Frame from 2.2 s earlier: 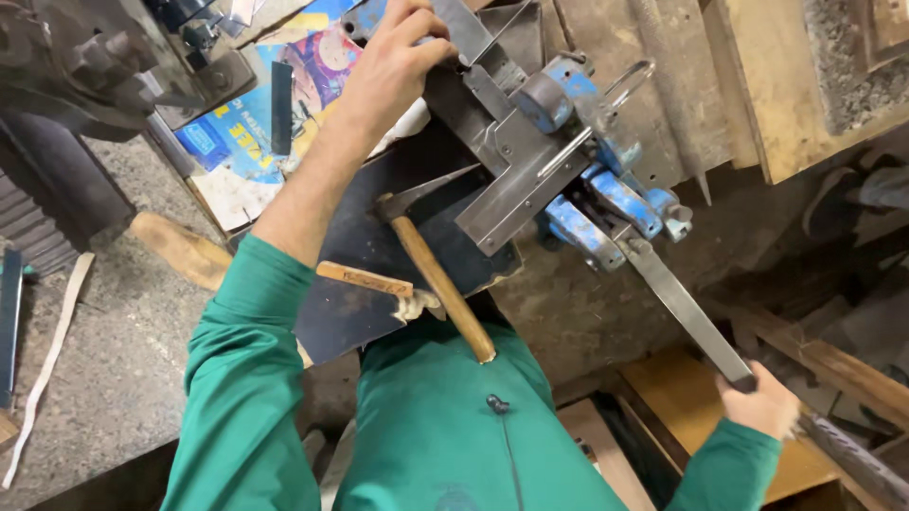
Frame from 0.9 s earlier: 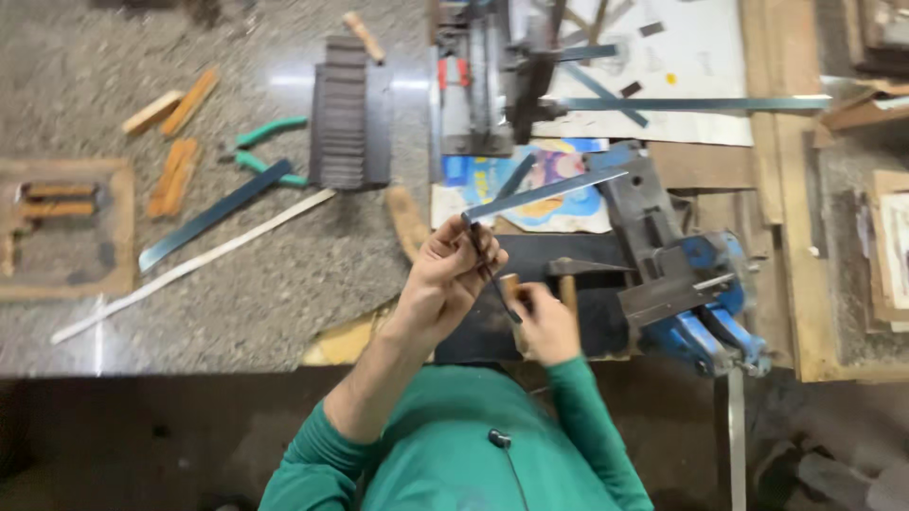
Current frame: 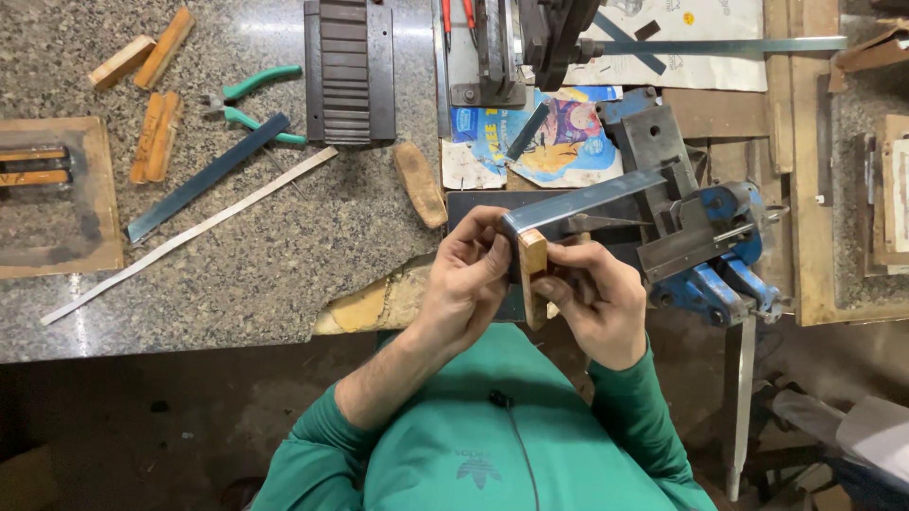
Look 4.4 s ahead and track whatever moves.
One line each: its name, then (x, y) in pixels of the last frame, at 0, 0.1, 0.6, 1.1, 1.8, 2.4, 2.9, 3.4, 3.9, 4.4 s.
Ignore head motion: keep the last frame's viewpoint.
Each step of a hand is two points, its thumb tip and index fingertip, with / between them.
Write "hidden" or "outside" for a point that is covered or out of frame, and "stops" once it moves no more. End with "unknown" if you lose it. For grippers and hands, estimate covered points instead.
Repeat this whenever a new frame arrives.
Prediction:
bent steel strip: (540, 213) (539, 219) (546, 218) (555, 200) (539, 196) (531, 196) (542, 200) (558, 211) (490, 275) (481, 274)
wooden block with handwriting: (534, 277) (535, 278) (540, 270) (535, 255) (520, 258) (528, 263) (540, 257) (565, 301) (648, 301) (645, 289)
left hand: (500, 241)/(510, 220) (502, 244)/(514, 223) (539, 272)/(539, 230) (518, 244)/(530, 211) (507, 236)/(519, 201) (505, 236)/(516, 213) (520, 247)/(526, 222) (543, 288)/(555, 253) (564, 371)/(592, 355) (558, 361)/(590, 352)
right hand: (538, 282)/(550, 250) (538, 286)/(550, 256) (541, 286)/(556, 254) (542, 302)/(554, 253) (533, 311)/(536, 272) (541, 314)/(555, 279) (546, 286)/(567, 248) (573, 310)/(576, 279) (649, 351)/(614, 328) (644, 337)/(609, 315)

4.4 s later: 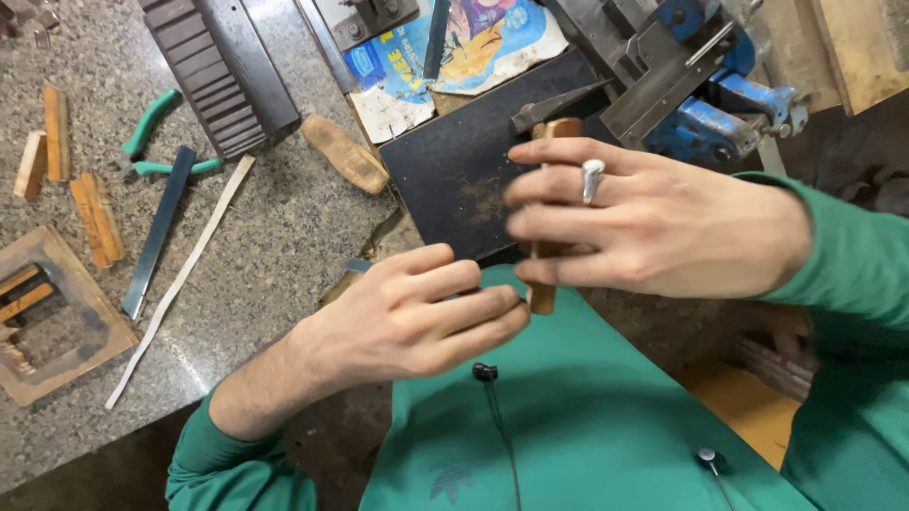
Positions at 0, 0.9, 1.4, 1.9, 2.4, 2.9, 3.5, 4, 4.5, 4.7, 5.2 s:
bent steel strip: (364, 265) (478, 212) (508, 198) (530, 79) outside outside outside outside outside outside outside
wooden block with handwriting: (548, 216) (511, 211) (440, 155) stops
long steel lever of the blue bender: (771, 156) (771, 156) (771, 156) (831, 201) (774, 243) (745, 243) (740, 254) (735, 244) (729, 244) (743, 253) (736, 239)
left hand: (487, 323)/(513, 306) (479, 267)/(505, 261) (485, 230)/(496, 219) (515, 114)/(532, 98) (601, 1)/outside (596, 4)/outside (585, 13)/outside (590, 9)/outside (592, 2)/outside outside outside
right hand: (572, 267)/(516, 261) (522, 161)/(505, 167) (507, 140)/(496, 148) (731, 209)/(772, 187) (794, 322)/(822, 319) (769, 310)/(786, 308) (773, 324)/(796, 318) (776, 304)/(792, 302) stops

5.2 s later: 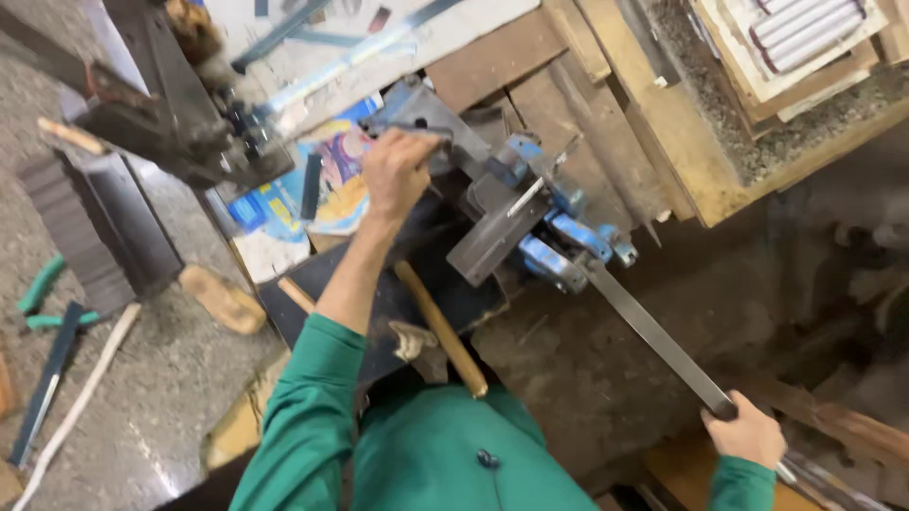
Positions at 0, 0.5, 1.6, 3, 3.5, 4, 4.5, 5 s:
bent steel strip: (430, 135) (397, 297) (200, 372) (130, 413) (77, 440) (64, 466) (55, 489) (88, 458)
wooden block with handwriting: (303, 299) (303, 299) (342, 302) (201, 396) (213, 400) (227, 408) (236, 415) (255, 396)
left hand: (421, 162)/(438, 149) (395, 356)/(400, 341) (160, 379)/(178, 345) (116, 424)/(127, 407) (79, 461)/(94, 446) (67, 490)/(83, 479) outside/(66, 483) (84, 484)/(90, 445)
right hand: (703, 411)/(723, 398) (470, 354)/(448, 318) (347, 313)/(345, 294) (172, 464)/(120, 434) (189, 472)/(133, 456) (188, 483)/(128, 473) (206, 470)/(152, 474) (205, 471)/(140, 467)

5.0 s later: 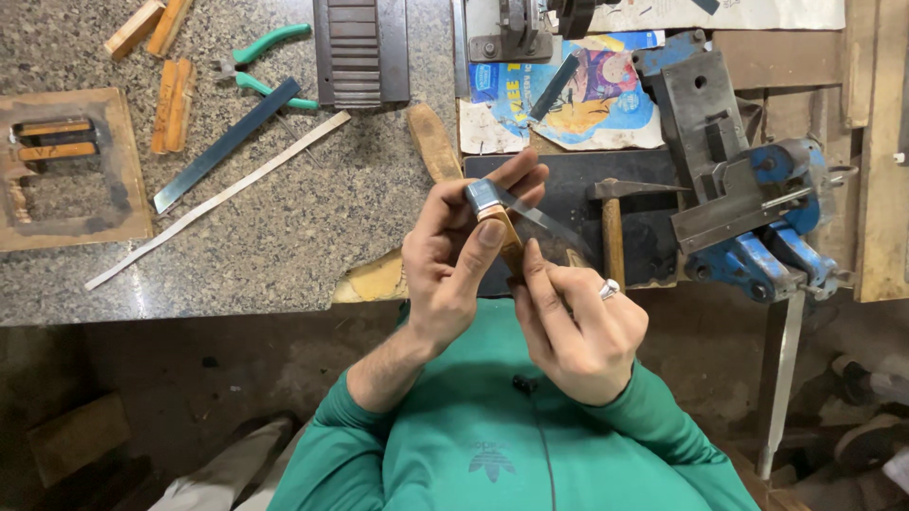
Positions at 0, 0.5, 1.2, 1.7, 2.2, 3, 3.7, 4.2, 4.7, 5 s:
bent steel strip: (504, 202) (497, 177) (529, 197) (532, 219) (543, 225) (601, 144) (723, 84) (690, 95) (690, 97) (684, 92)
wooden block with handwriting: (507, 241) (506, 222) (533, 235) (532, 209) (539, 209) (556, 120) stops
long steel lever of the blue bender: (781, 383) (781, 383) (781, 383) (781, 383) (781, 383) (781, 383) (709, 388) (696, 406) stops
left hand: (493, 225)/(499, 191) (442, 193)/(468, 161) (470, 202)/(497, 183) (481, 195)/(488, 196) (495, 193)/(501, 195) (573, 171)/(605, 152) (696, 119)/(716, 97) (655, 118)/(693, 103) (651, 120)/(688, 101) (648, 121)/(685, 98)
right hand: (530, 279)/(529, 239) (553, 276)/(548, 244) (576, 286)/(568, 261) (602, 243)/(564, 232) (595, 240)/(569, 230) (766, 323)/(755, 319) (741, 450)/(764, 455) (740, 467)/(766, 461) (718, 454)/(733, 461) (721, 450)/(728, 450)

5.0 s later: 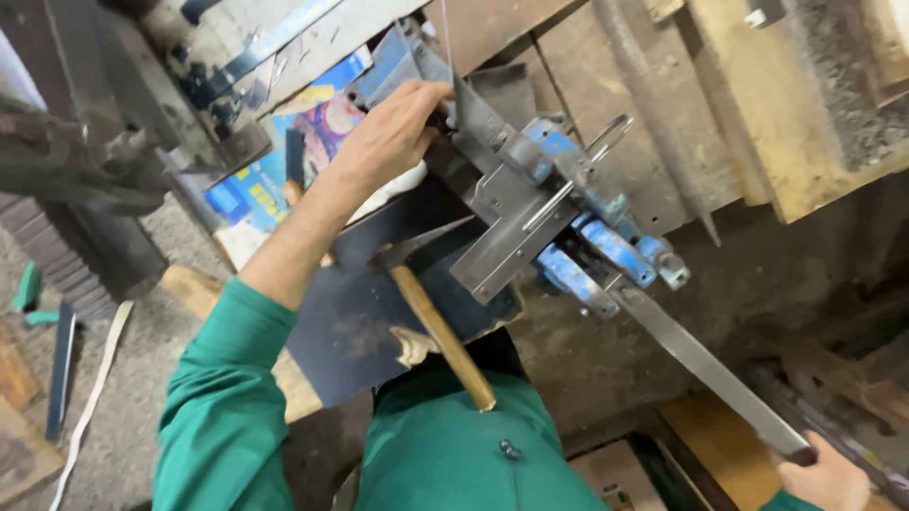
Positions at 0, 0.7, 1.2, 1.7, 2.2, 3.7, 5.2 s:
bent steel strip: (450, 78) (451, 71) (460, 44) (178, 255) (219, 414) (211, 411) outside
wooden block with handwriting: (308, 224) (308, 224) (308, 224) (308, 224) (311, 223) (219, 442) outside
long steel lever of the blue bender: (710, 369) (700, 353) (715, 345) (719, 371) (689, 404) stops
left hand: (433, 136)/(448, 93) (428, 134)/(457, 95) (430, 126)/(466, 90) (178, 264)/(149, 223) (148, 405)/(156, 378) (145, 396)/(173, 374) outside
right hand: (751, 427)/(768, 418) (747, 416)/(781, 417) (748, 419)/(781, 418) (650, 337)/(666, 324) (322, 240)/(326, 211) (234, 455)/(236, 418) outside

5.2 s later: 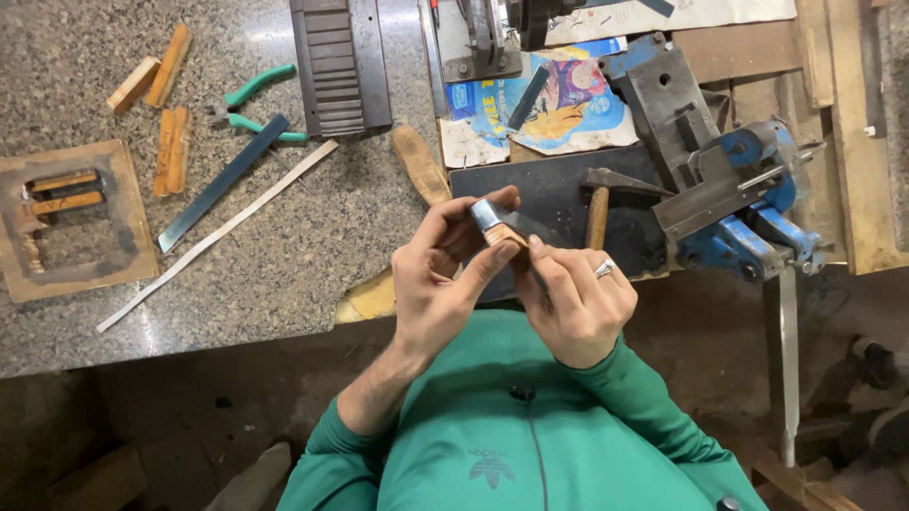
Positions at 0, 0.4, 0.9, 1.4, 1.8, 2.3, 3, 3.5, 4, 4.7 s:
bent steel strip: (494, 219) (488, 210) (517, 200) (542, 197) (559, 208) (534, 219) (508, 229) (519, 199) (598, 252) (662, 127)
wooden block with handwriting: (508, 243) (489, 234) (517, 227) (543, 222) (567, 233) (536, 213) (508, 205) (514, 116) stops
long steel lever of the blue bender: (788, 365) (788, 365) (788, 365) (788, 365) (788, 365) (788, 365) (788, 365) (788, 365) (788, 365) (719, 361)
left hand: (505, 247)/(490, 204) (431, 211)/(443, 185) (450, 198)/(465, 177) (458, 204)/(488, 190) (472, 216)/(491, 214) (462, 207)/(488, 205) (456, 216)/(476, 219) (516, 229)/(511, 223) (591, 258)/(607, 228) (663, 140)/(673, 123)
right hand: (529, 255)/(534, 237) (545, 274)/(572, 249) (584, 257)/(583, 226) (617, 243)/(611, 215) (656, 249)/(618, 222) (602, 223)/(577, 211) (561, 236)/(550, 228) (563, 228)/(562, 215) (614, 254)/(615, 248) (722, 401)/(749, 408)

